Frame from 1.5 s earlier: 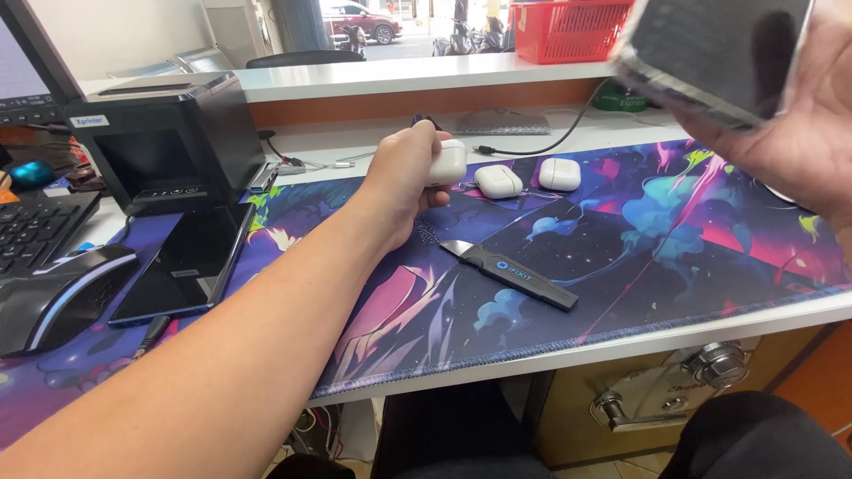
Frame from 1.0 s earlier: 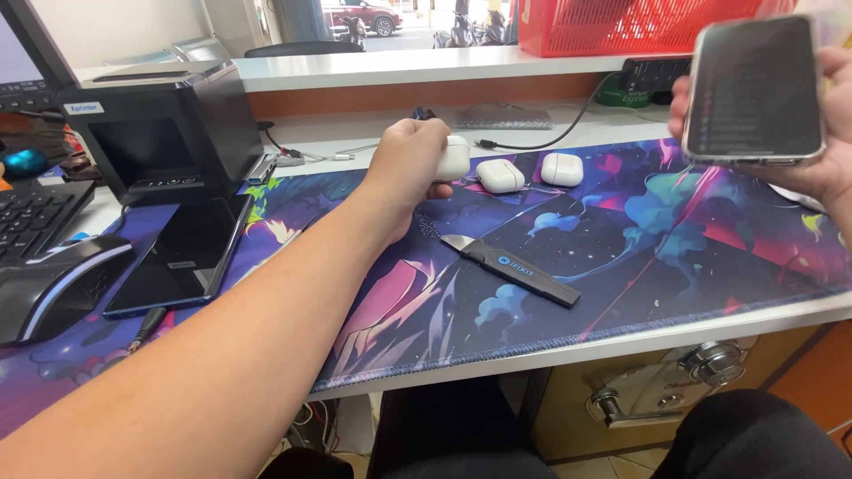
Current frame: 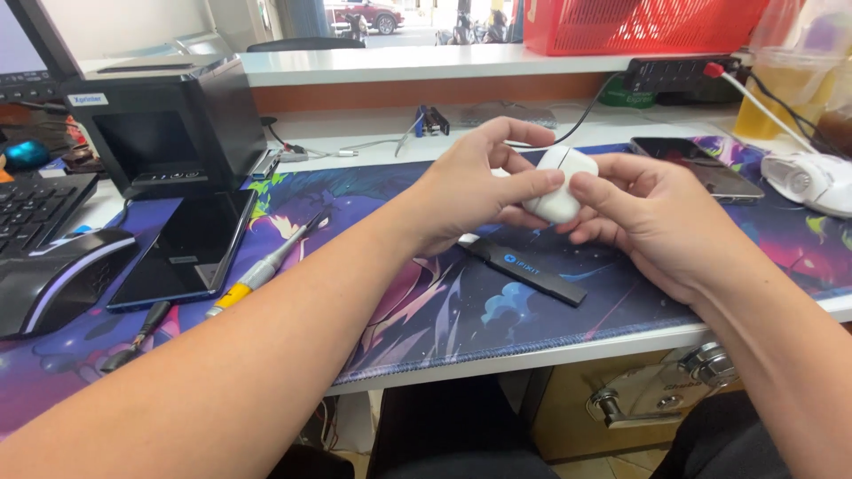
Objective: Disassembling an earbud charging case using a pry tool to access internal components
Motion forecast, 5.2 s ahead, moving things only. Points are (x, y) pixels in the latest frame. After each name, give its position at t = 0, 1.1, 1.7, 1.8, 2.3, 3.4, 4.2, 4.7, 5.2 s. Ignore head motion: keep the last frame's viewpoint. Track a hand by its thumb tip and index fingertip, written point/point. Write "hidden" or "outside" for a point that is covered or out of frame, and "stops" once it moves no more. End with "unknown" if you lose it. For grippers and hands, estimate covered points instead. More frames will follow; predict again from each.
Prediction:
white earbud charging case shell: (559, 185) (621, 154) (604, 167) (594, 169) (560, 186) (555, 194) (558, 200) (564, 197) (558, 222)
black iFixit pry tool: (523, 267) (539, 273) (497, 152) (476, 106) (520, 127) (533, 145) (545, 147) (541, 134) (524, 123)
white charging case lid: hidden (624, 183) (633, 181) (620, 186) (591, 196) (594, 197) (597, 199) (602, 194) hidden
left hand: (560, 176)/(554, 144) (554, 289)/(540, 273) (522, 145)/(509, 159) (510, 84)/(497, 105) (578, 119)/(570, 135) (547, 151)/(567, 147) (555, 150)/(577, 146) (566, 131)/(580, 121) (576, 145)/(582, 136)
right hand: (572, 182)/(559, 178) (632, 148)/(608, 158) (618, 170)/(616, 177) (598, 175)/(589, 179) (568, 191)/(579, 188) (573, 191)/(581, 194) (579, 194)/(589, 192) (588, 192)/(591, 187) (567, 168)/(562, 212)

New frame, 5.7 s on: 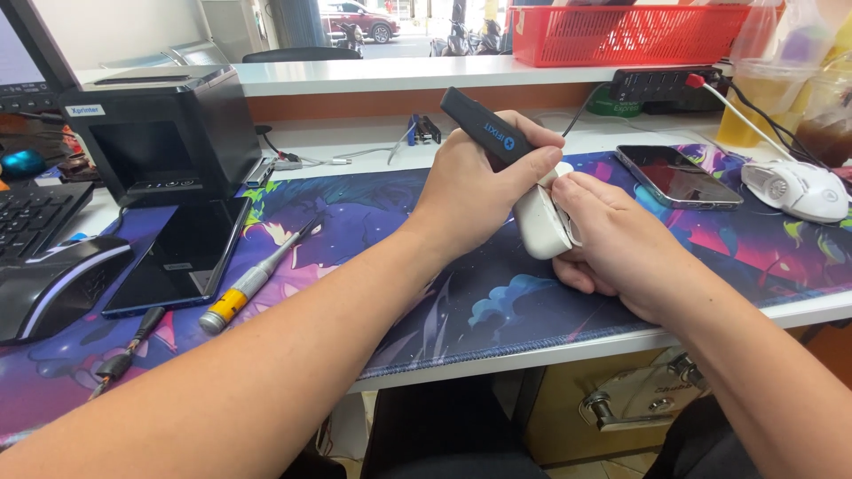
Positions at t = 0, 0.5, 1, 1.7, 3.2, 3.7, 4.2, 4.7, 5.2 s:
white earbud charging case shell: (542, 224) (541, 235) (546, 249) (549, 228) (570, 238) (581, 227) (579, 228) (589, 222) (590, 222)
black iFixit pry tool: (495, 137) (493, 136) (503, 151) (482, 124) (476, 133) (454, 211) (457, 239) (457, 239) (487, 147)
white earbud: hidden hidden hidden hidden (519, 184) (534, 172) (518, 165) (468, 173) (421, 180)
white earbud: hidden hidden hidden hidden (550, 179) (558, 172) (551, 165) (409, 181) hidden
white charging case lid: hidden hidden hidden (542, 189) (559, 209) (577, 198) (574, 199) (583, 194) (585, 192)
left hand: (556, 151)/(558, 153) (551, 164)/(557, 162) (550, 188)/(548, 186) (541, 156)/(530, 154) (532, 138)/(526, 152) (473, 221)/(440, 229) (532, 174)/(534, 166) (402, 169)/(401, 170) (509, 132)/(479, 132)
right hand: (555, 183)/(548, 219) (538, 188)/(534, 229) (533, 224)/(552, 240) (545, 182)/(522, 193) (542, 188)/(536, 189) (569, 167)/(554, 174) (567, 163)/(543, 173) (608, 164)/(561, 163) (606, 161)/(556, 166)

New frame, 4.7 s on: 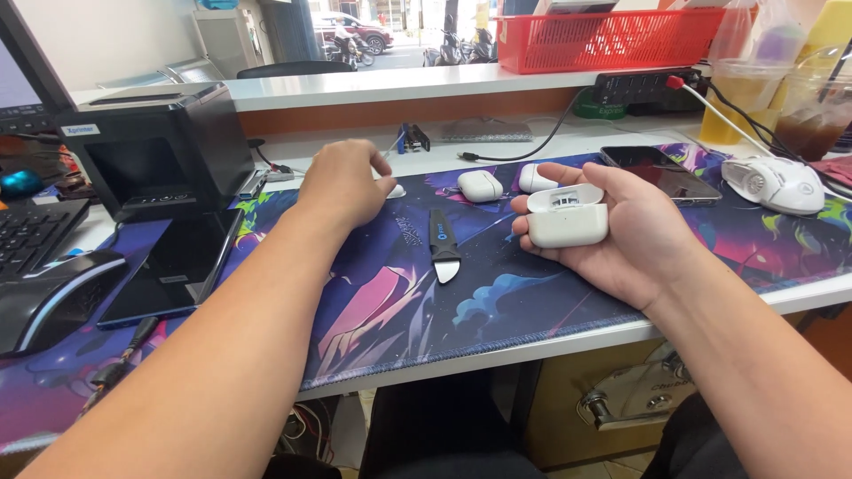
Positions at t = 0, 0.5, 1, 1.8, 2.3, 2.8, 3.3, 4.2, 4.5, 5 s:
white earbud charging case shell: (568, 225) (570, 225) (561, 234) (560, 237) (558, 241) (555, 243) (558, 242) (562, 240) (562, 240) (576, 229)
black iFixit pry tool: (442, 243) (466, 156) (477, 136) (499, 150) (487, 151) (506, 176) (506, 187) (378, 167) stops
white earbud: (454, 179) (408, 185) (352, 193) stops
white charging case lid: (564, 198) (567, 196) (557, 204) (553, 209) (550, 208) (523, 219) (525, 216) (386, 209) (386, 209) (376, 196)
left hand: (389, 179)/(388, 180) (486, 141)/(458, 142) (522, 151)/(524, 147) (538, 172)/(539, 164) (519, 159)/(527, 152) (524, 201)/(512, 230) (523, 229)/(514, 229) (378, 192)/(367, 180) (379, 189)/(367, 178) (395, 198)/(371, 188)
right hand: (584, 169)/(541, 169) (582, 165)/(536, 171) (566, 170)/(526, 193) (553, 181)/(522, 197) (548, 176)/(530, 195) (532, 213)/(509, 187) (536, 211)/(509, 179) (538, 206)/(516, 173) (540, 207)/(515, 174) (584, 176)/(537, 175)

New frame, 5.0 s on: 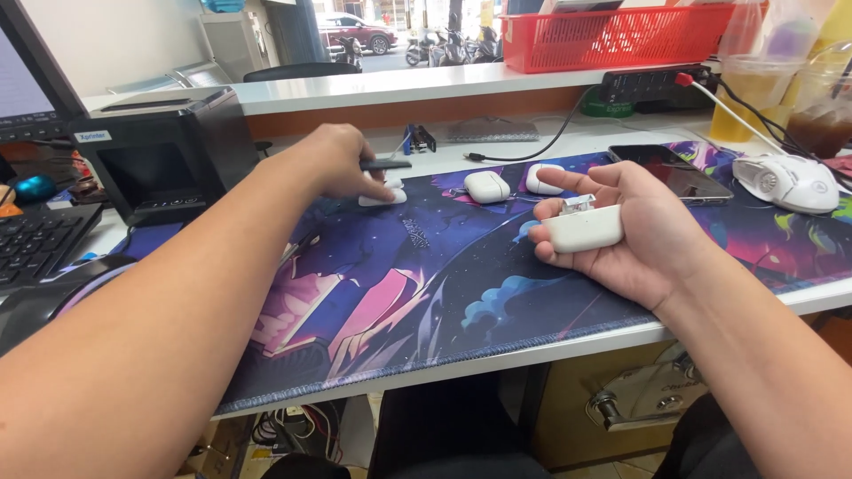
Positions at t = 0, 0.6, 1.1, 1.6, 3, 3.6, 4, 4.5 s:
white earbud charging case shell: (583, 229) (551, 211) (560, 206) (561, 207) (560, 227) (563, 228) (554, 227) (552, 229)
black iFixit pry tool: (379, 165) (524, 154) (452, 120) (496, 152) (481, 165) (483, 161) (482, 163) (459, 162)
white charging case lid: (382, 197) (361, 202) stops
left hand: (401, 199)/(377, 189) (559, 192)/(535, 194) (492, 101)/(507, 111) (542, 145)/(547, 148) (529, 157)/(531, 164) (531, 160)/(530, 165) (533, 169)/(529, 174) (504, 155)/(503, 163)
right hand: (591, 176)/(543, 175) (547, 182)/(507, 174) (530, 195)/(545, 200) (530, 196)/(528, 193) (542, 237)/(536, 216) (545, 241)/(545, 232) (534, 236)/(544, 239) (530, 243)/(544, 250)

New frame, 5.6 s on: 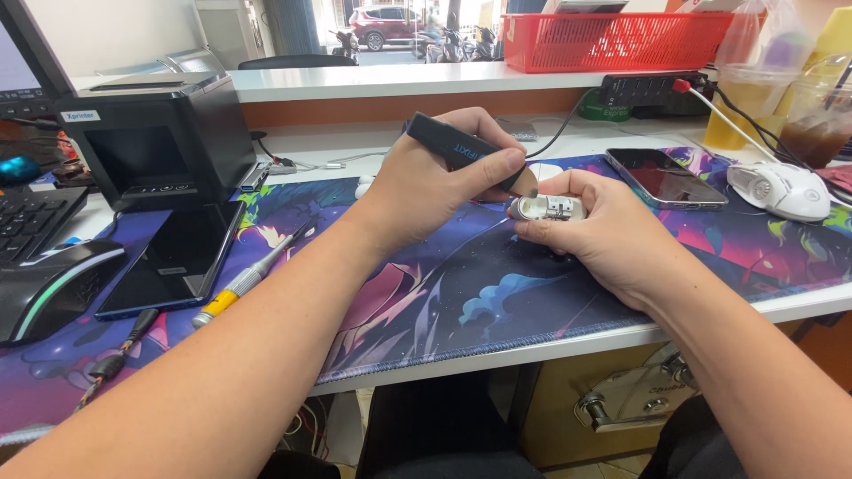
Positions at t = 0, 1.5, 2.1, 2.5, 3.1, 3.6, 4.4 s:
white earbud charging case shell: (546, 213) (549, 215) (544, 223) (543, 229) (548, 211) (537, 213) (518, 215)
black iFixit pry tool: (470, 154) (470, 162) (488, 169) (479, 171) (523, 191) (538, 197) (513, 170)
case insert with green circuit board: (547, 208) (552, 211) (547, 219) (546, 226) hidden hidden (570, 192)
left hand: (522, 155)/(515, 159) (515, 158)/(507, 168) (537, 174)/(525, 186) (518, 165)/(512, 178) (543, 236)/(543, 210) (543, 210)/(545, 203) (530, 181)/(533, 178)
right hand: (515, 228)/(529, 201) (512, 225)/(547, 213) (511, 232)/(538, 225) (509, 240)/(552, 230) (549, 193)/(543, 207) (535, 183)/(537, 203) (598, 148)/(572, 188)

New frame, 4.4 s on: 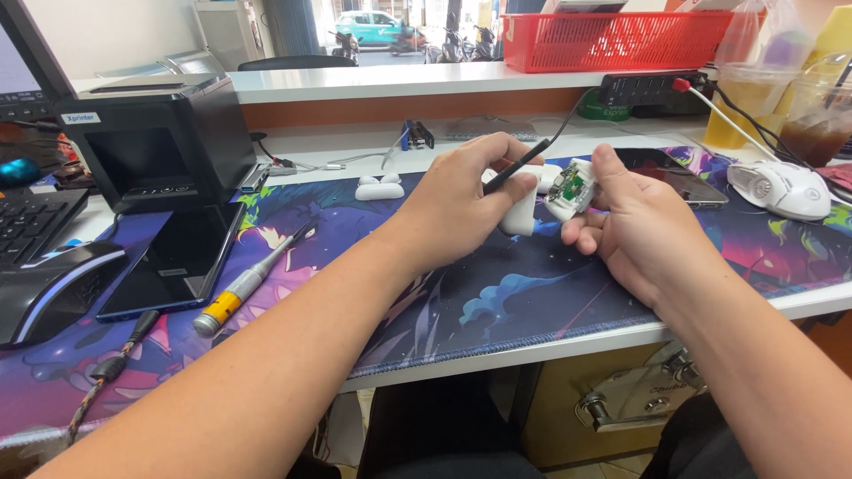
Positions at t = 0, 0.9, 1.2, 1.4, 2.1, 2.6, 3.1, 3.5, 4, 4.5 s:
white earbud charging case shell: (519, 210) (402, 191) (393, 196) (394, 196) (377, 197) stops
black iFixit pry tool: (514, 166) (399, 137) (389, 152) (386, 155) (493, 165) (489, 161) (490, 159) (511, 169) (519, 176) (514, 161)
case insert with green circuit board: (571, 189) (572, 182) (567, 185) (564, 183) (554, 186) (552, 183) (551, 177) (545, 182) (554, 186) (559, 184)
small metal hinge: hidden hidden hidden hidden hidden (542, 204) (546, 195) (538, 190) (542, 193) (451, 196)
left hand: (530, 177)/(534, 174) (425, 187)/(412, 164) (407, 204)/(395, 184) (400, 204)/(390, 187) (530, 203)/(521, 186) (526, 188)/(516, 184) (529, 182)/(515, 165) (544, 197)/(531, 185) (540, 208)/(523, 193) (545, 183)/(542, 176)
right hand: (598, 144)/(572, 184) (582, 188)/(584, 188) (571, 182)/(577, 183) (570, 182)/(576, 178) (554, 200)/(543, 180) (552, 196)/(533, 188) (557, 181)/(556, 190) (561, 167)/(554, 196) (569, 160)/(530, 189) (566, 176)/(532, 177)

